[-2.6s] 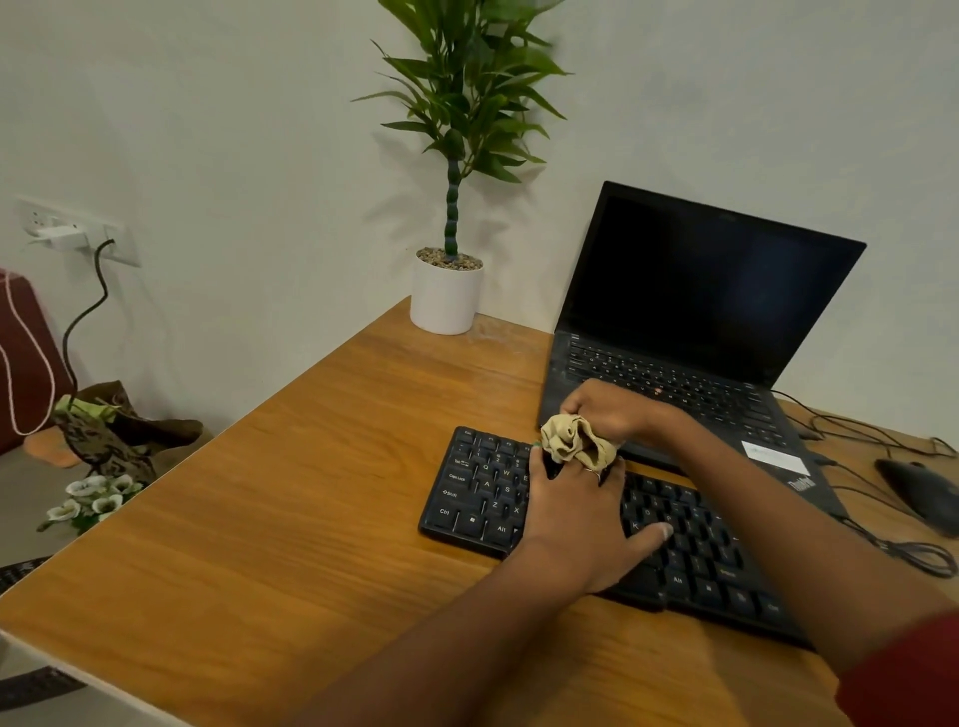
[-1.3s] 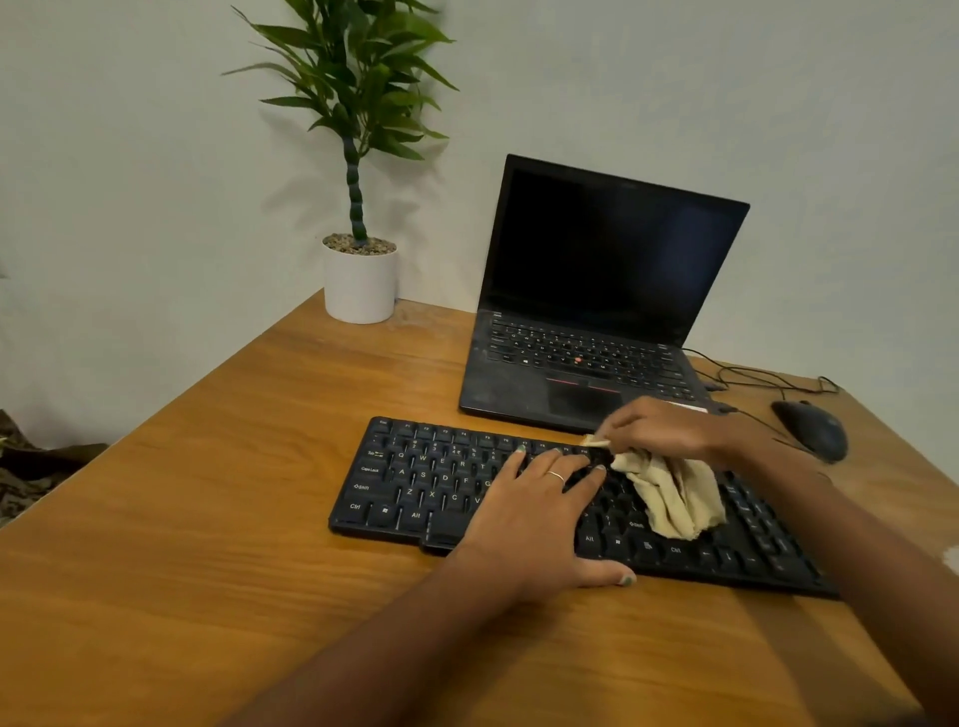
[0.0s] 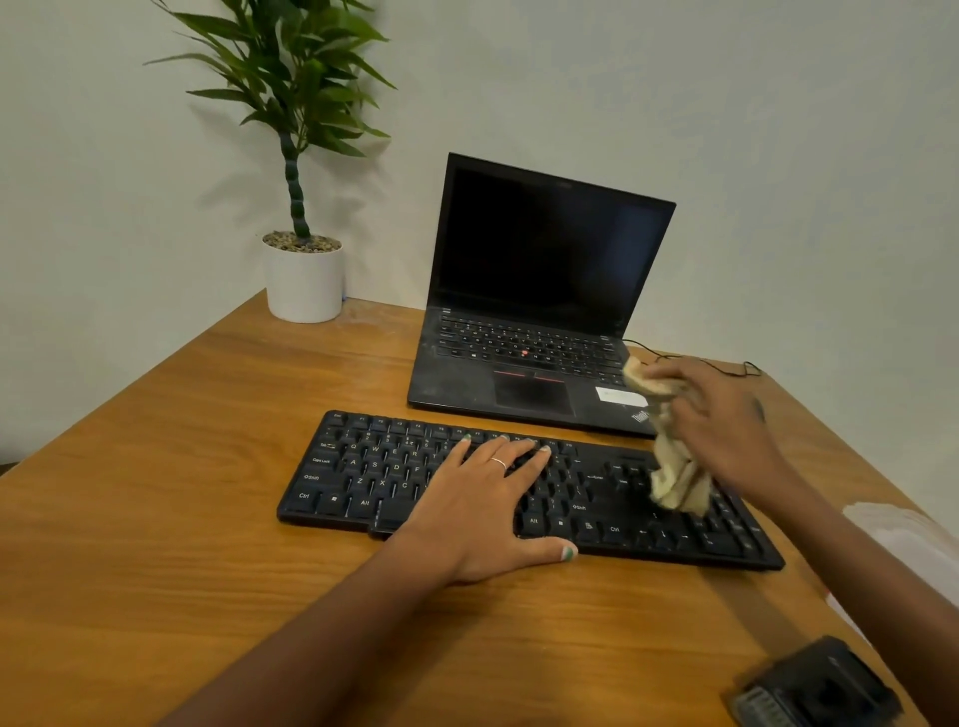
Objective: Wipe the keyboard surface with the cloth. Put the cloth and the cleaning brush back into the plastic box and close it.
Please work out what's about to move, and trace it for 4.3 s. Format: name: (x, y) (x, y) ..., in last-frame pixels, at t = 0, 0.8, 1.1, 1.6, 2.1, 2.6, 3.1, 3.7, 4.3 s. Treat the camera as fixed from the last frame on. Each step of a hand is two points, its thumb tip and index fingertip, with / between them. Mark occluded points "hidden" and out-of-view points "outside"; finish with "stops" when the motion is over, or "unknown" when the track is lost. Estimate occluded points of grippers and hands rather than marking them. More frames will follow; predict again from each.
beige cleaning cloth: (674, 450) (661, 457) (626, 466) (585, 485) (602, 674) (602, 674) (602, 674) (602, 674) (597, 685)
black keyboard: (532, 490) (532, 490) (532, 490) (532, 490) (532, 490) (546, 491) (578, 481) (593, 477) (668, 485)
left hand: (573, 542)/(551, 439) (569, 544)/(540, 437) (569, 544)/(540, 437) (568, 544)/(540, 438) (553, 506)/(522, 405) (431, 549)/(372, 425) (475, 526)/(414, 416) (480, 512)/(421, 410) (640, 666)/(559, 583)
right hand: (671, 390)/(642, 364) (606, 487)/(583, 453) (674, 442)/(645, 418) (628, 502)/(593, 469) (686, 679)/(627, 561) (633, 558)/(623, 480) (671, 528)/(658, 466) (677, 518)/(668, 453) (680, 706)/(651, 606)

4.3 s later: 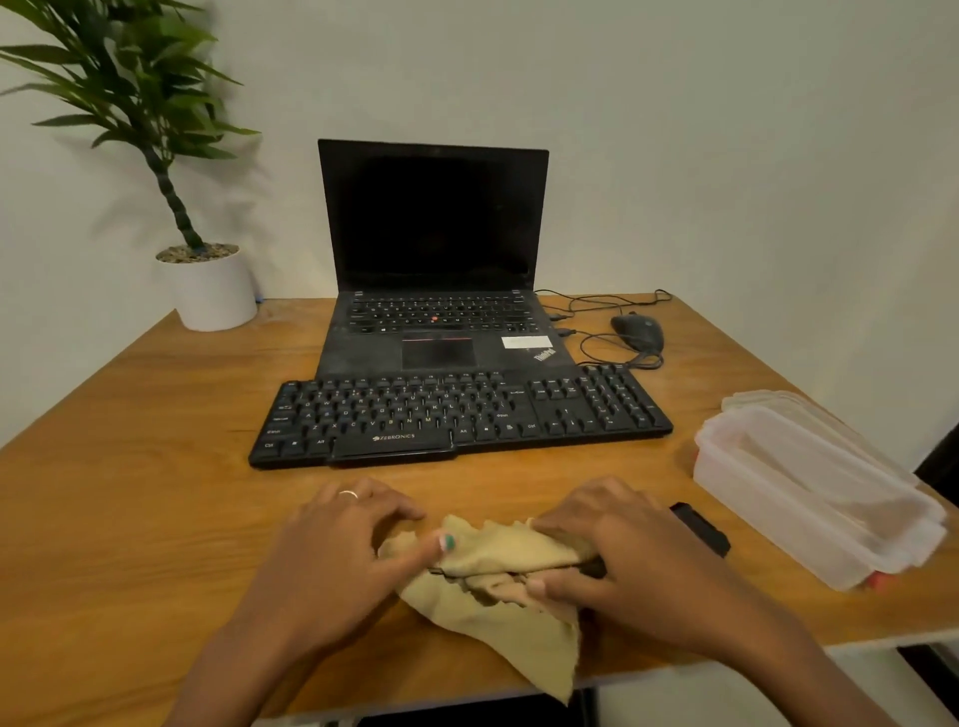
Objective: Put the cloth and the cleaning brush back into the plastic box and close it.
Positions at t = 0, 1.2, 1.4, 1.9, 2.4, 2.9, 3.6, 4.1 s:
beige cleaning cloth: (498, 588) (442, 510) (434, 499) (450, 489) (352, 519) (402, 468) (396, 418) (399, 545)
left hand: (451, 542)/(437, 505) (401, 380)/(408, 418) (399, 375)/(421, 405) (275, 362)/(297, 401) (418, 349)/(406, 385) (352, 375)/(375, 360) (163, 365)/(193, 389) (206, 501)/(221, 534)
right hand: (520, 575)/(515, 507) (476, 418)/(488, 412) (468, 422)/(479, 408) (547, 404)/(552, 411) (380, 347)/(372, 242) (459, 303)/(464, 302) (560, 388)/(546, 391) (464, 434)/(461, 439)

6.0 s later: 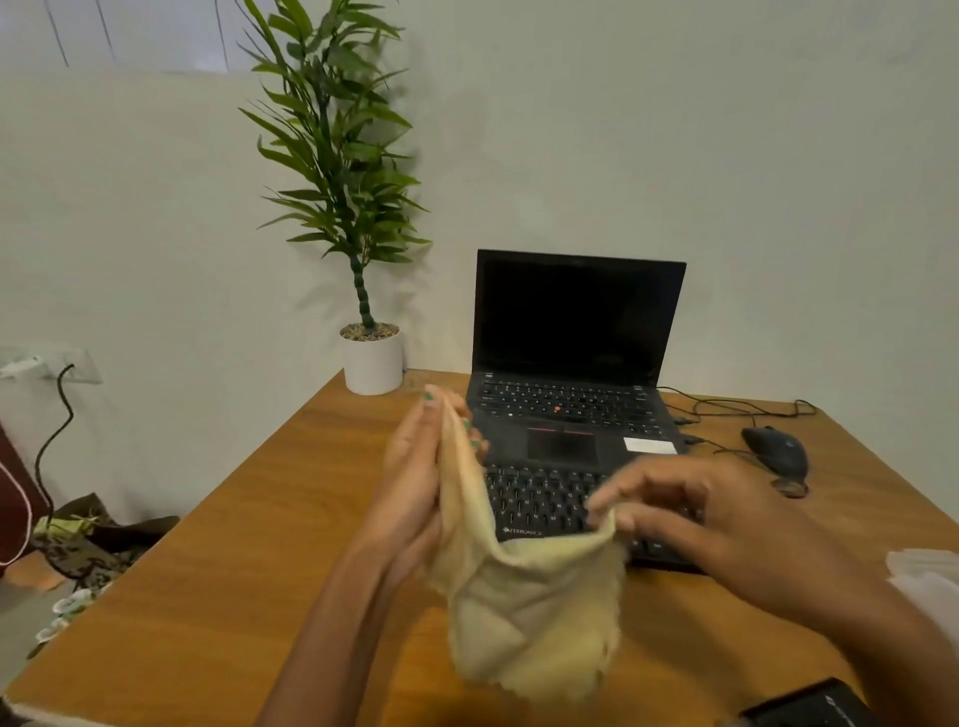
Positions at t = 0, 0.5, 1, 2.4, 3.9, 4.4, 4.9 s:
beige cleaning cloth: (524, 585) (539, 534) (553, 518) (824, 505) outside outside outside
right hand: (606, 517)/(585, 522) (550, 438)/(557, 428) (578, 423)/(584, 417) (900, 500)/(837, 492) outside outside/(947, 669) outside

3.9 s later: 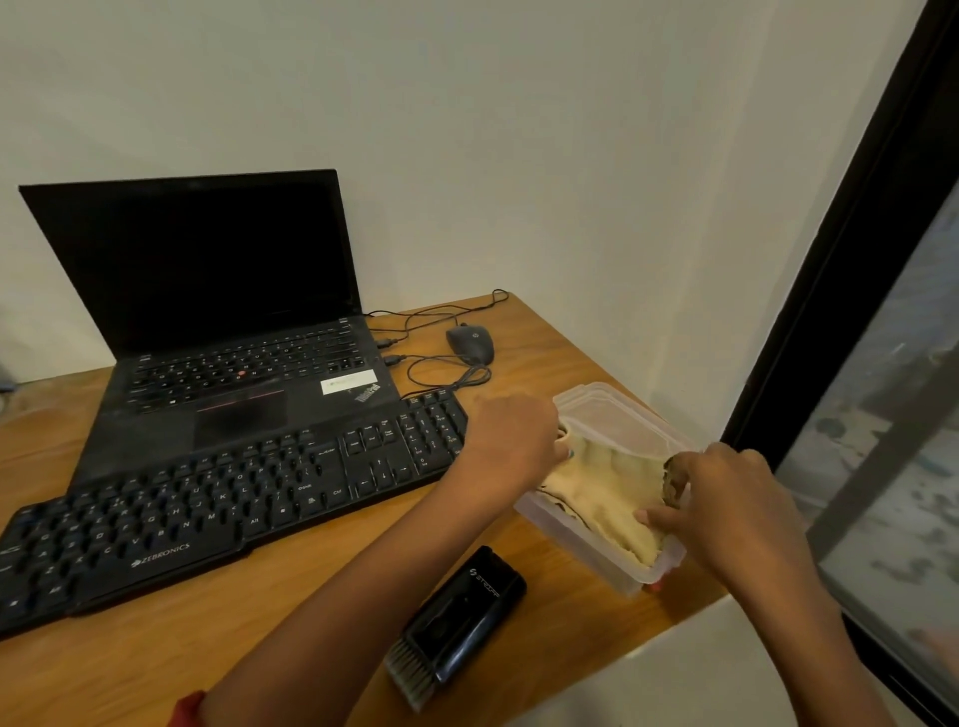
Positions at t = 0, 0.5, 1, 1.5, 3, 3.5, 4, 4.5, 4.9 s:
beige cleaning cloth: (610, 492) (585, 502) (589, 514) (551, 476) stops
black cleaning brush: (456, 625) (456, 625) (456, 625) (456, 625) (282, 446) (276, 445) (285, 445) (285, 446) (258, 442)
clear plastic box with red latch: (599, 517) (599, 517) (599, 517) (599, 486) (598, 500) stops
left hand: (570, 435)/(537, 447) (559, 477)/(567, 483) (568, 488)/(573, 469) (527, 509)/(535, 489) (258, 457)/(280, 432) (244, 455)/(274, 424) (262, 463)/(285, 429) (270, 465)/(295, 429) (259, 456)/(290, 432)
right hand: (626, 497)/(658, 472) (582, 511)/(563, 490) (592, 503)/(573, 482) (539, 511)/(519, 500) (275, 409)/(279, 401) (270, 409)/(254, 402) (282, 429)/(256, 406) (287, 439)/(253, 414) (267, 410)/(241, 412)

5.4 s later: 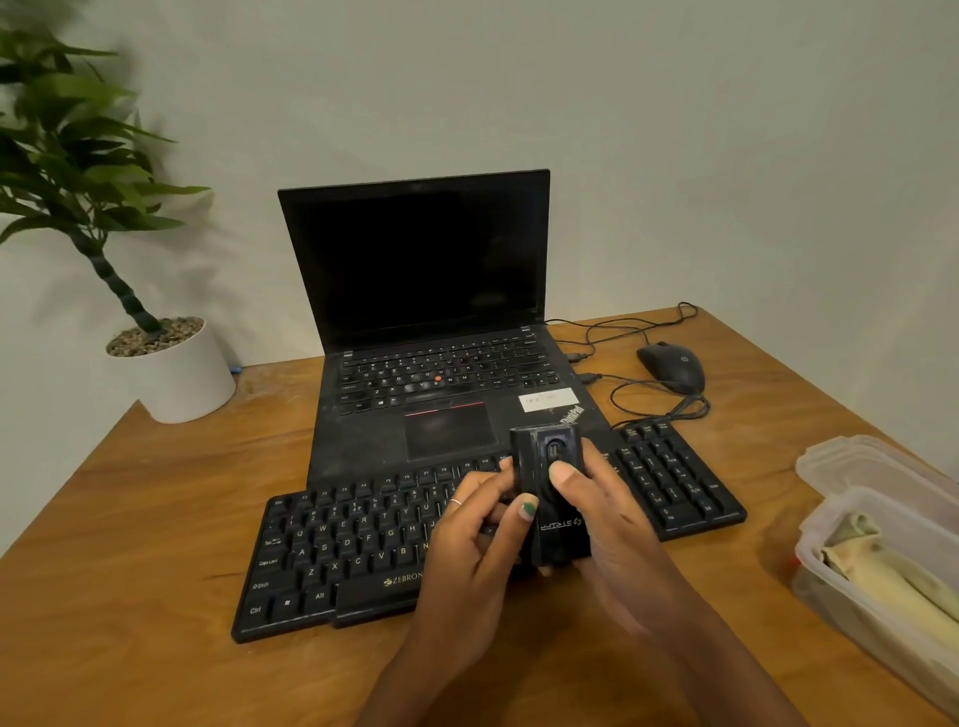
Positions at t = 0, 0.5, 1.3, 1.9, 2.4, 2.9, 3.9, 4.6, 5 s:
black cleaning brush: (548, 492) (542, 498) outside outside outside outside hidden hidden hidden
clear plastic box with red latch: (881, 591) (881, 591) (881, 591) (877, 602) (904, 626) (912, 623) (922, 640) (958, 655) (939, 655)
clear plastic lid: (886, 475) (886, 475) (886, 475) (886, 475) (886, 475) (899, 499) (913, 597) (902, 599) (874, 592)
left hand: (531, 489)/(545, 467) (519, 495)/(533, 456) (846, 662)/(842, 569) outside/(945, 591) outside/(893, 520) outside/(907, 539) outside/(890, 527) (895, 572)/(839, 502) (832, 535)/(799, 474)
right hand: (542, 463)/(525, 441) (528, 501)/(536, 442) (956, 586)/(929, 521) (951, 569)/(901, 534) outside (935, 557)/outside outside/(953, 634) outside outside

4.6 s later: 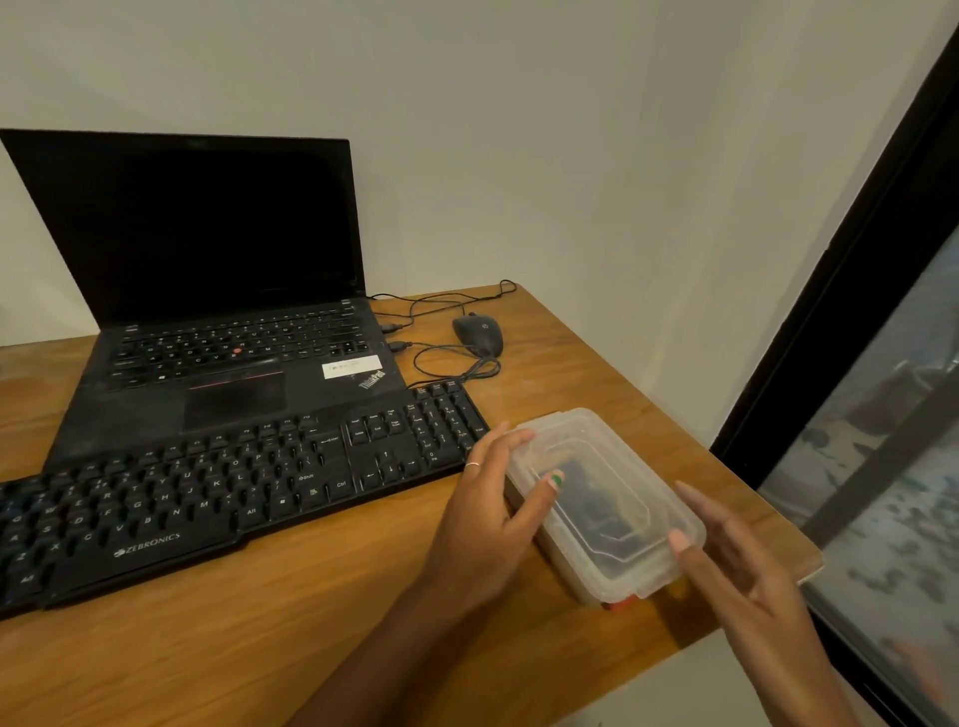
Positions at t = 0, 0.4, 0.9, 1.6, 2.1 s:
left hand: (563, 473)/(544, 426) (540, 454)/(527, 409) (608, 499)/(636, 453) stops
right hand: (671, 541)/(676, 483) (654, 507)/(647, 466) (653, 502)/(655, 457) (665, 581)/(682, 532) (635, 624)/(668, 526)

